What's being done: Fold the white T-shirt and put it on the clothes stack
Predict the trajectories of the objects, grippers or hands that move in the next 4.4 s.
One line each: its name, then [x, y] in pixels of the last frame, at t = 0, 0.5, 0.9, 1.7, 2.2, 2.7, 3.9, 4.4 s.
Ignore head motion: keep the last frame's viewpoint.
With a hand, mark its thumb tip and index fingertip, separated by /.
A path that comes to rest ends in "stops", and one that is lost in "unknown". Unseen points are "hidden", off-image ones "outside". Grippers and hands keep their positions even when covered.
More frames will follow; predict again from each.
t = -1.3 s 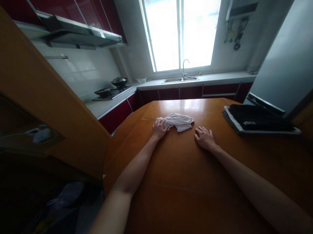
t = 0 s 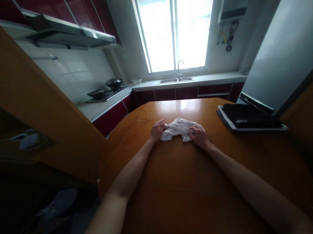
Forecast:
white T-shirt: [179, 128] [179, 129] [179, 129] [179, 130] [178, 134] [178, 135] [182, 133] [184, 132]
left hand: [164, 124]/[165, 122] [166, 126]/[165, 132] [168, 130]/[170, 127] [165, 126]/[164, 126] [161, 126]/[162, 127] [154, 120]/[154, 121] [155, 120]/[155, 121] [156, 117]/[156, 120]
right hand: [190, 133]/[188, 131] [194, 132]/[191, 129] [195, 129]/[193, 129] [196, 131]/[193, 128] [197, 127]/[198, 131] [196, 129]/[194, 128] [212, 119]/[210, 120] [216, 113]/[215, 114]

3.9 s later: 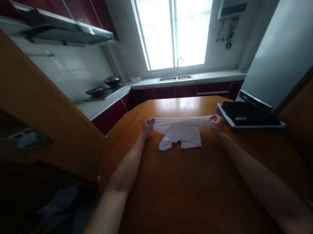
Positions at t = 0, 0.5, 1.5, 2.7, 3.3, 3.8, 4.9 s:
white T-shirt: [181, 131] [183, 129] [180, 121] [183, 126] [183, 144] [180, 142] [182, 149]
left hand: [155, 118]/[155, 119] [155, 115]/[155, 118] [157, 103]/[155, 102] [162, 141]/[160, 142] [176, 165]/[176, 154] [123, 152]/[122, 150] [178, 207]/[180, 210]
right hand: [211, 117]/[209, 118] [215, 111]/[214, 112] [198, 95]/[197, 95] [211, 132]/[212, 135] [200, 150]/[199, 142] [208, 151]/[208, 144] [222, 149]/[221, 148]

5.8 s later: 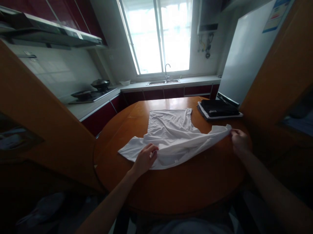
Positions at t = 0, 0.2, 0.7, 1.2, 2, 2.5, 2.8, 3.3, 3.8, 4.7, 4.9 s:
white T-shirt: [171, 136] [171, 138] [172, 138] [173, 141] [173, 149] [173, 151] [174, 151] [173, 145] stops
left hand: [156, 152]/[159, 152] [161, 157]/[165, 154] [160, 177]/[157, 175] [153, 172]/[154, 176] [147, 126]/[144, 127] [151, 115]/[148, 114] [152, 115]/[149, 114] [150, 110]/[150, 110] [150, 107]/[147, 110] stops
right hand: [230, 130]/[230, 131] [229, 136]/[228, 133] [191, 167]/[191, 168] [206, 168]/[203, 170] [194, 120]/[195, 122] [189, 111]/[189, 112] [187, 111]/[189, 111] [188, 100]/[189, 101] [190, 98]/[191, 99] [187, 101]/[188, 102] [187, 102]/[187, 103]

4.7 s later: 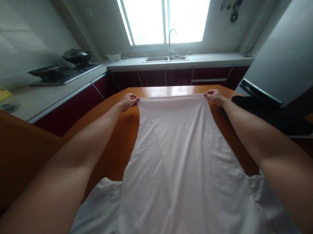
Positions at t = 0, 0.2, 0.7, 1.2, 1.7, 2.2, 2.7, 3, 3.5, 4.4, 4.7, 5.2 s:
white T-shirt: [181, 166] [180, 165] [183, 161] [180, 161] [181, 162] [179, 168] [178, 169] [177, 166] [178, 160] [186, 187] [187, 186] [184, 181]
left hand: [142, 99]/[138, 100] [143, 101]/[141, 101] [146, 100]/[143, 95] [156, 105]/[151, 101] [138, 128]/[138, 123] [110, 193]/[110, 186] [99, 199]/[113, 169] [107, 207]/[111, 186] [148, 139]/[145, 131] outside outside [158, 185]/[160, 163]
right hand: [203, 95]/[205, 96] [202, 95]/[203, 97] [204, 93]/[202, 92] [193, 100]/[196, 97] [181, 117]/[178, 109] [189, 170]/[183, 158] [192, 179]/[190, 161] [192, 179]/[190, 163] [201, 167]/[202, 151] outside outside [225, 201]/[212, 179]

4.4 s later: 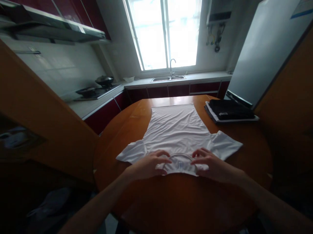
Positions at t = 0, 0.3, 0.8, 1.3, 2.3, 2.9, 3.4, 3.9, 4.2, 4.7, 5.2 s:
white T-shirt: [177, 136] [177, 136] [177, 141] [176, 141] [177, 145] stops
left hand: [167, 174]/[173, 165] [163, 173]/[165, 176] [164, 140]/[165, 133] [152, 126]/[148, 123] [161, 120]/[159, 117] [165, 114]/[163, 111] [163, 111]/[160, 109] [164, 112]/[163, 108] [162, 113]/[160, 110] [155, 108]/[152, 109] [152, 108]/[151, 108]
right hand: [196, 171]/[191, 166] [206, 173]/[202, 176] [197, 146]/[192, 138] [194, 134]/[195, 126] [188, 129]/[188, 125] [187, 129]/[187, 124] [186, 108]/[188, 106] [185, 107]/[186, 104] [181, 110]/[182, 108] unknown

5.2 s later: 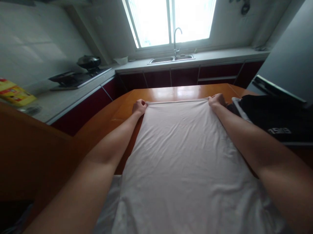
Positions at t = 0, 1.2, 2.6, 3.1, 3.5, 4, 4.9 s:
white T-shirt: [185, 164] [184, 171] [190, 220] [185, 184] [183, 172] [183, 169] [182, 166]
left hand: [147, 104]/[145, 104] [144, 180]/[146, 158] outside unknown
right hand: [209, 95]/[210, 97] [216, 165]/[207, 149] outside [190, 191]/[188, 195] [202, 193]/[198, 195] [203, 195]/[199, 196] [202, 194]/[197, 194]

